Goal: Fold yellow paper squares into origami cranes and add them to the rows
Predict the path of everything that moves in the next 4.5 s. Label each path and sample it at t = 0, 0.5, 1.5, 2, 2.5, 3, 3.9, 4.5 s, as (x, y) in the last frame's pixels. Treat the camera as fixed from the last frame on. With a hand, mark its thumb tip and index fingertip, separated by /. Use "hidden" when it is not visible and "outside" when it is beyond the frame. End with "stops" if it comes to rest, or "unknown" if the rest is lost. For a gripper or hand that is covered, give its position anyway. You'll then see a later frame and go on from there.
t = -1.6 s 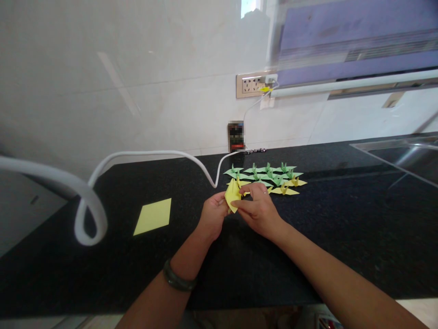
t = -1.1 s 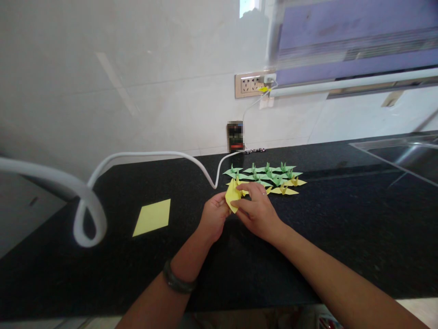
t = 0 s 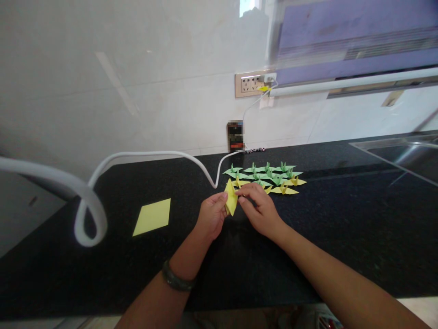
partly folded yellow paper crane: (231, 198) (233, 200) (235, 209) (237, 213) stops
left hand: (229, 193)/(234, 193) (231, 195)/(237, 195) (238, 203)/(237, 204) (241, 208)/(238, 211) (242, 210)/(239, 213) (236, 200)/(243, 205) (239, 203)/(240, 207) (237, 204)/(239, 208)
right hand: (242, 200)/(236, 197) (238, 197)/(236, 197) (238, 204)/(240, 207) stops

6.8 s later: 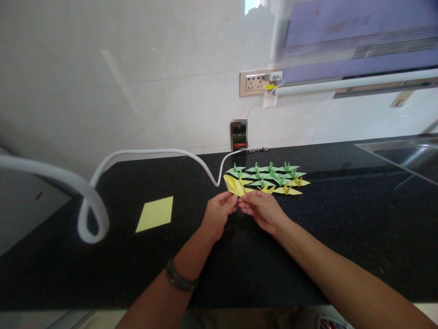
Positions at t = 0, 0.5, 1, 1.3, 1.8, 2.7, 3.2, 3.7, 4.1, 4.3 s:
partly folded yellow paper crane: (234, 186) (231, 192) (239, 199) (239, 200) (239, 200) (237, 196) (238, 195) stops
left hand: (237, 197)/(241, 197) (239, 200)/(241, 206) (240, 207)/(238, 216) (240, 208)/(238, 219) (240, 211)/(240, 221) (241, 204)/(239, 214) (238, 200)/(241, 206) (238, 200)/(242, 204) (240, 202)/(244, 199) (239, 203)/(244, 195)

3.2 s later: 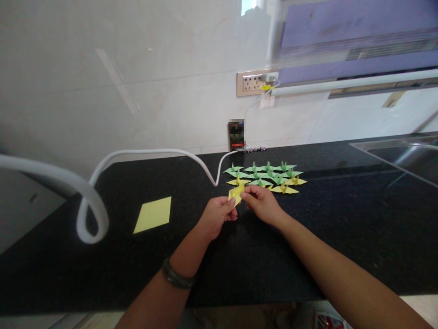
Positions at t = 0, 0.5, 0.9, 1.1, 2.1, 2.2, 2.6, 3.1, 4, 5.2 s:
partly folded yellow paper crane: (236, 195) (235, 194) (237, 193) (238, 193) (237, 192) (237, 194) (238, 195) (236, 202) (237, 207) (236, 208)
left hand: (236, 199)/(240, 205) (237, 199)/(240, 203) (238, 201)/(242, 199) (237, 202)/(242, 195) (240, 203)/(244, 201) (242, 204)/(245, 206) (240, 203)/(243, 205) (234, 195)/(239, 194) (238, 198)/(239, 201) (237, 197)/(238, 203)
right hand: (242, 195)/(243, 199) (242, 197)/(242, 192) (241, 198)/(239, 192) (241, 196)/(239, 191) (243, 197)/(240, 188) (241, 199)/(238, 193) (243, 196)/(240, 196) (241, 199)/(237, 198) (240, 198)/(236, 196) (241, 198)/(233, 194)

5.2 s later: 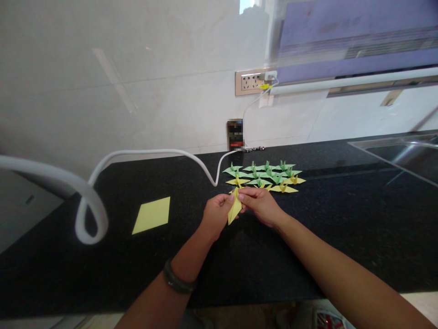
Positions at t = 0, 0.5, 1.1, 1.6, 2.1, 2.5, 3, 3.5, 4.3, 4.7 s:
left hand: (236, 197)/(237, 203) (237, 198)/(237, 204) (240, 201)/(240, 206) (237, 202)/(238, 206) (235, 204)/(234, 209) (235, 206)/(234, 211) (239, 202)/(239, 208) (242, 203)/(242, 209) (239, 200)/(239, 207) (237, 200)/(241, 210)
right hand: (240, 198)/(232, 194) (239, 196)/(234, 197) (240, 198)/(235, 194) (242, 197)/(240, 198) (242, 196)/(240, 194) (243, 196)/(244, 198) (238, 201)/(236, 201) (239, 200)/(241, 201) (243, 192)/(240, 200) (242, 198)/(234, 195)

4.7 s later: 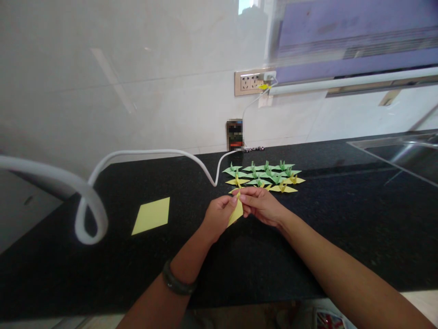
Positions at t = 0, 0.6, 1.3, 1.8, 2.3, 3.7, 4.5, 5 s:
partly folded yellow paper crane: (236, 210) (237, 209) (238, 211) (237, 212) (237, 210) (233, 195) stops
left hand: (237, 200)/(241, 210) (241, 202)/(244, 211) (242, 203)/(246, 213) (241, 204)/(243, 209) (243, 206)/(240, 202) (230, 195)/(231, 195) (234, 198)/(234, 194) (234, 202)/(234, 192)
right hand: (241, 198)/(233, 195) (242, 196)/(236, 194) (242, 201)/(238, 197) (238, 200)/(243, 203) (240, 196)/(243, 201) (237, 199)/(238, 200) (240, 197)/(239, 193) (243, 198)/(238, 199)

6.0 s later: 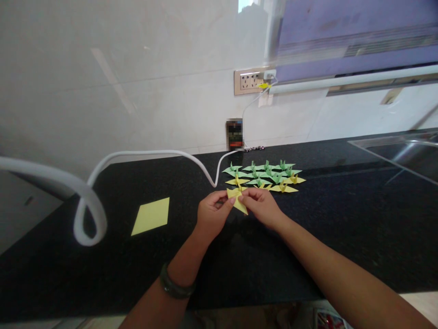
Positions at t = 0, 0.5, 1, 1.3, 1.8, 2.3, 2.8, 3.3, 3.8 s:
left hand: (234, 200)/(234, 194) (235, 202)/(238, 198) (234, 202)/(238, 201) (230, 198)/(230, 202) (230, 195)/(237, 199) (234, 199)/(239, 197) (232, 197)/(235, 195) (235, 200)/(231, 199) (235, 201)/(233, 199)
right hand: (240, 198)/(243, 206) (240, 198)/(243, 207) (239, 198)/(242, 206) (241, 193)/(239, 204) (238, 200)/(237, 203) (239, 196)/(239, 200) (239, 198)/(239, 198) (236, 199)/(236, 202) (239, 197)/(239, 197)

